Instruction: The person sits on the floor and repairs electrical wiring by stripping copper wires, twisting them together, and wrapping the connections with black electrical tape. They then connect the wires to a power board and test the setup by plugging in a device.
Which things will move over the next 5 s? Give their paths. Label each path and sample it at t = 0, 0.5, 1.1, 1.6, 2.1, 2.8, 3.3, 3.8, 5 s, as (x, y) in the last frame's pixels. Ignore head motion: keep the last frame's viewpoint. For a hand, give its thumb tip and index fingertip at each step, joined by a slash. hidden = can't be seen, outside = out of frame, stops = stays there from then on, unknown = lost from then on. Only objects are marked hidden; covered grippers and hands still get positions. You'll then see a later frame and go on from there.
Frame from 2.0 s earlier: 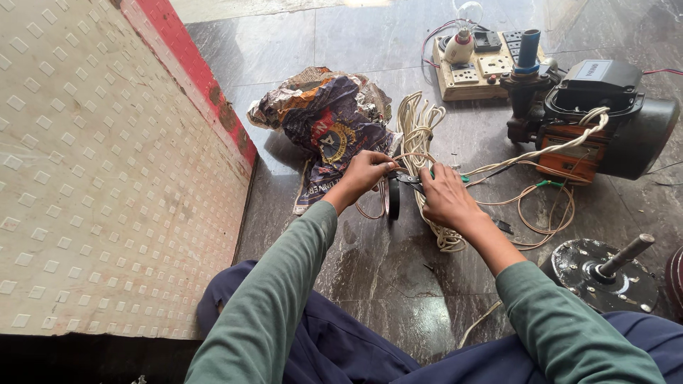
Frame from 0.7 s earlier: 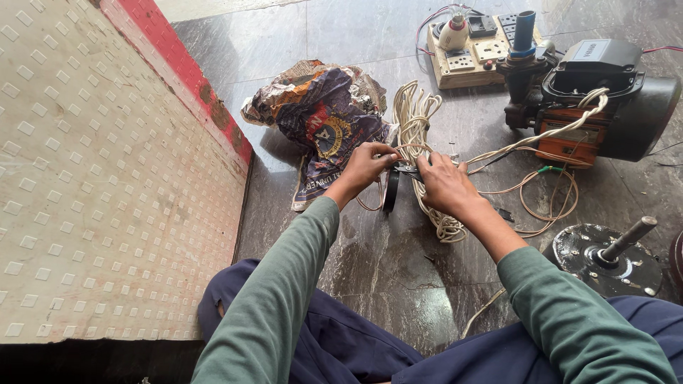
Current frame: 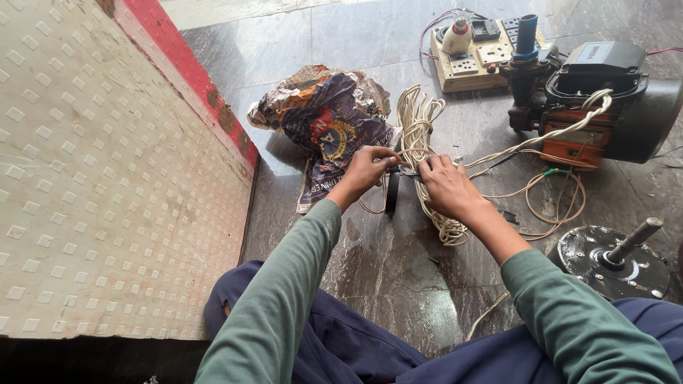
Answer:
black electrical tape roll: (392, 193) (395, 192) (393, 195) (399, 198) (386, 191) (409, 190) (417, 200) (421, 197) (443, 201)
green-handled wire stripper: (415, 174) (417, 176) (416, 177) (421, 175) (422, 174) (476, 176) stops
thin copper-colored wire with plug: (397, 159) (399, 159) (400, 159) (398, 160) (387, 160) (405, 159) (408, 165) (412, 169) (416, 156)
left hand: (396, 158)/(400, 160) (398, 161)/(401, 161) (400, 160)/(398, 158) (399, 161)/(395, 162) (377, 163)/(380, 159) (404, 158)/(405, 159) (408, 165)/(406, 168) (413, 166)/(411, 168) (413, 175)/(411, 163)
right hand: (433, 188)/(424, 167) (433, 189)/(425, 165) (432, 178)/(430, 178) (433, 194)/(431, 168) (434, 184)/(425, 164) (410, 164)/(405, 176) (412, 165)/(409, 177) (416, 165)/(409, 172) (427, 155)/(415, 134)

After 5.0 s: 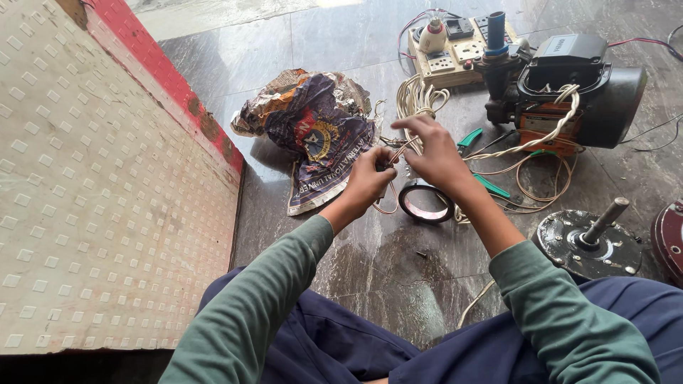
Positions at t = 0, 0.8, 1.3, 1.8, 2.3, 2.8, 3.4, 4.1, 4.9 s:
thin copper-colored wire with plug: (399, 153) (404, 98) (377, 102) (376, 65) (400, 143) (386, 155) (380, 140) (361, 126) (351, 136)
left hand: (398, 171)/(395, 160) (379, 91)/(359, 128) (316, 27)/(307, 73) (263, 53)/(284, 81) (396, 145)/(416, 159) (351, 134)/(370, 139) (312, 139)/(339, 129) (309, 143)/(325, 133) (240, 135)/(246, 125)
right hand: (410, 151)/(397, 131) (434, 99)/(443, 106) (401, 155)/(400, 153) (494, 81)/(497, 48) (410, 133)/(399, 135) (409, 161)/(415, 157) (444, 99)/(444, 103) (420, 155)/(418, 150) (436, 151)/(444, 150)

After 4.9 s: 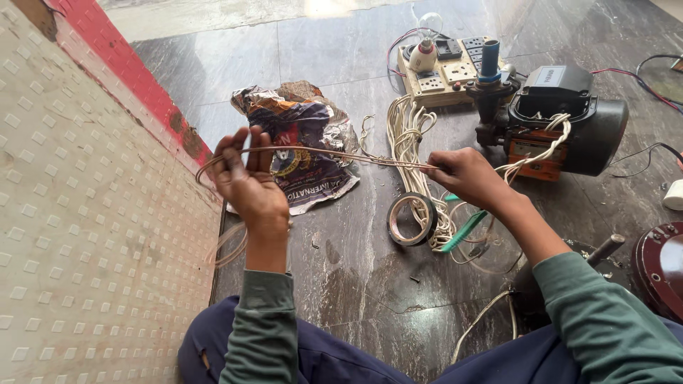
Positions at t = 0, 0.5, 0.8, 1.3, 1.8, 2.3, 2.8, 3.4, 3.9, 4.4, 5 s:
green-handled wire stripper: (461, 219) (421, 226) (403, 240) (443, 187) (454, 162) (413, 170) (414, 183) (371, 207) (343, 149) (344, 223) (344, 223)
thin copper-colored wire with plug: (341, 155) (355, 136) (368, 164) (353, 144) (359, 136) (393, 155) (376, 156) (336, 168) (383, 157) (350, 108) (357, 180)
left hand: (225, 150)/(231, 140) (365, 158)/(382, 145) (377, 159)/(393, 159) (272, 136)/(288, 136) (277, 150)/(279, 147) (393, 161)/(399, 143) (354, 158)/(357, 149) (256, 147)/(261, 140) (250, 157)/(259, 141) (249, 143)/(273, 119) (245, 165)/(279, 166)
right hand: (426, 171)/(433, 170) (417, 158)/(406, 155) (408, 188)/(403, 168) (431, 162)/(433, 158) (459, 129)/(463, 124) (419, 162)/(428, 155) (415, 156)/(420, 156) (432, 172)/(433, 174) (617, 56)/(610, 66) unknown

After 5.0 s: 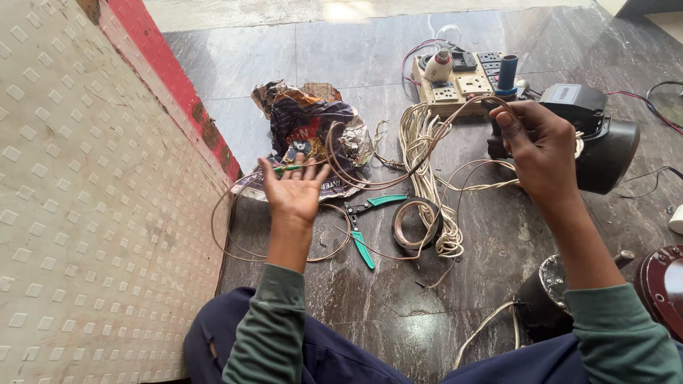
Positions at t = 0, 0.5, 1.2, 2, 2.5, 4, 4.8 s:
thin copper-colored wire with plug: (368, 183) (398, 176) (325, 127) (380, 143) (366, 142) (342, 88) (379, 159)
left hand: (257, 161)/(290, 165) (329, 149)/(379, 170) (195, 143)/(198, 122) (395, 164)/(401, 152) (382, 155)/(384, 146) (382, 160)/(394, 153) (419, 177)/(431, 172)
right hand: (498, 115)/(494, 115) (498, 111)/(494, 110) (449, 183)/(437, 177) (418, 181)/(410, 161) (418, 182)/(412, 180) (444, 159)/(434, 158) (434, 165)/(425, 169)

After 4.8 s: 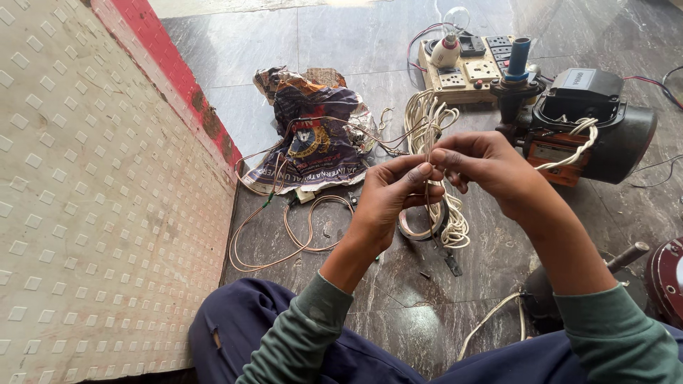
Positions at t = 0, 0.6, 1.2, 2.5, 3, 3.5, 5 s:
thin copper-colored wire with plug: (384, 147) (388, 139) (367, 135) (374, 148) (375, 147) (416, 151) (429, 165)
left hand: (425, 165)/(437, 160) (430, 167)/(438, 169) (385, 144)/(396, 148) (394, 150)/(403, 152) (400, 153)/(400, 141) (411, 164)/(408, 155) (431, 175)/(433, 175)
right hand: (441, 153)/(431, 158) (443, 171)/(437, 167) (422, 205)/(419, 200) (422, 191)/(414, 191) (425, 193)/(420, 194) (573, 151)/(544, 151) (491, 115)/(487, 123)

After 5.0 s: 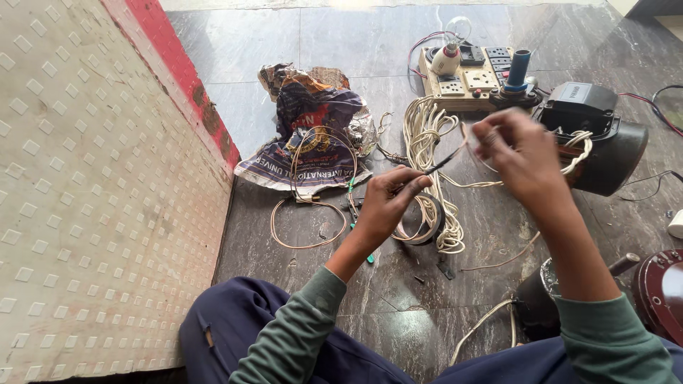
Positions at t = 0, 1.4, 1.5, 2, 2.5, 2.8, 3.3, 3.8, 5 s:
thin copper-colored wire with plug: (427, 171) (435, 132) (443, 116) outside outside outside (332, 140) (321, 180) (356, 181)
left hand: (428, 181)/(430, 181) (436, 138)/(429, 134) (447, 122)/(434, 115) (459, 13)/outside (454, 21)/outside (464, 6)/outside (356, 71)/(346, 67) (329, 127)/(327, 125) (369, 155)/(362, 153)
right hand: (490, 124)/(485, 132) (448, 125)/(436, 120) (460, 105)/(450, 100) outside outside outside (365, 99)/(375, 107) (344, 129)/(350, 129) (376, 153)/(378, 155)

